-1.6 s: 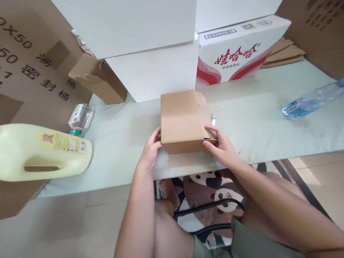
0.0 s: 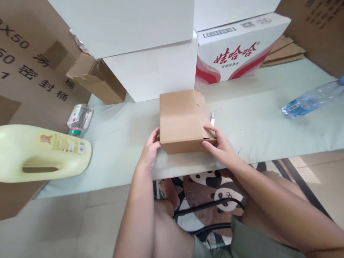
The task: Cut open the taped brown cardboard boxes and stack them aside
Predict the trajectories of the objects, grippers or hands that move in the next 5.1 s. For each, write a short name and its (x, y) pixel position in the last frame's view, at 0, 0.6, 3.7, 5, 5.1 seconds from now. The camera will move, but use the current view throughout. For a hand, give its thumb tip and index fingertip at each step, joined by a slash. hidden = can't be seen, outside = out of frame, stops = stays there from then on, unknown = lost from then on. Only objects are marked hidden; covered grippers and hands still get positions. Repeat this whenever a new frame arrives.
small brown cardboard box: (184, 121) (185, 121) (178, 138) (302, 32) (287, 53)
left hand: (164, 144)/(164, 127) (164, 144)/(165, 127) (140, 130)/(146, 135) (143, 131)/(146, 131) (141, 131)/(144, 131)
right hand: (202, 142)/(203, 130) (202, 142)/(203, 129) (222, 125)/(218, 125) outside (334, 60)/outside

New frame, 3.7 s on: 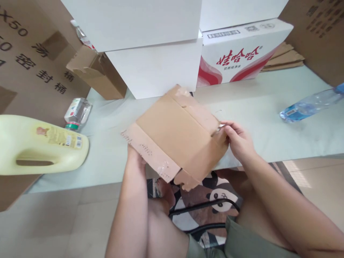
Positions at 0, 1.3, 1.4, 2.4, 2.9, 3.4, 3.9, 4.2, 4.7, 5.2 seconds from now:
small brown cardboard box: (176, 138) (302, 41) (287, 59) stops
brown cardboard box with torn flaps: (98, 73) (98, 73) (98, 73) (95, 80) (167, 146) (175, 139) (179, 143) (180, 139) stops
left hand: (140, 127)/(146, 132) (143, 128)/(146, 128) (142, 128)/(144, 128) (93, 145)/(95, 145) (67, 152)/(93, 139) (98, 138)/(142, 134) (117, 151)/(144, 131) (146, 130)/(144, 125) (146, 132)/(147, 126) (146, 132)/(147, 128)
right hand: (222, 126)/(219, 126) outside (332, 68)/outside (92, 88)/(95, 91) (174, 140)/(177, 143) unknown

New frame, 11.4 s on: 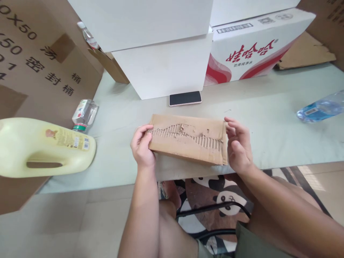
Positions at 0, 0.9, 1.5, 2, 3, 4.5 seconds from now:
brown cardboard box with torn flaps: (188, 140) (181, 114) (161, 125) (155, 124) (151, 122) (158, 122)
white utility knife: (225, 129) (218, 134) (220, 133) (209, 146) (203, 151) (213, 147)
left hand: (149, 135)/(151, 128) (152, 129)/(158, 132) (139, 138)/(152, 126) (135, 139)/(143, 119) (130, 144)/(141, 129) (142, 141)/(144, 123)
right hand: (230, 139)/(222, 125) (222, 129)/(210, 130) (218, 134)/(206, 141) (211, 147)/(203, 154) (205, 152)/(200, 157) (211, 149)/(213, 157)

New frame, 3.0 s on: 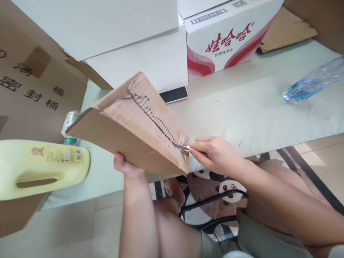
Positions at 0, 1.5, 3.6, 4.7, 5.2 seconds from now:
brown cardboard box with torn flaps: (133, 127) (139, 126) (182, 126) stops
white utility knife: (188, 148) (199, 143) (246, 159) (245, 164) (241, 152)
left hand: (112, 152)/(124, 135) (123, 148)/(126, 129) (202, 152)/(197, 144) (192, 157)/(197, 143) (190, 159)/(194, 144)
right hand: (190, 149)/(188, 154) (198, 145)/(202, 152) (218, 147)/(220, 153) (216, 154)/(219, 160) (219, 150)/(225, 158)

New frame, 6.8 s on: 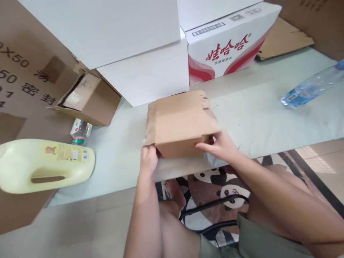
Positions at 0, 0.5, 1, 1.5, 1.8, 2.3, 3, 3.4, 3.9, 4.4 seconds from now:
brown cardboard box with torn flaps: (182, 124) (185, 130) (173, 135) (177, 133) (243, 81) (254, 66) (270, 46) stops
taped brown cardboard box: (89, 98) (89, 98) (89, 98) (89, 98) (89, 98) (89, 98) (89, 98) (87, 103) (107, 126) (142, 125)
right hand: (195, 145)/(197, 131) (219, 121)/(217, 130) (222, 116)/(217, 125) (218, 127)/(215, 126) (293, 104)/(290, 105) unknown

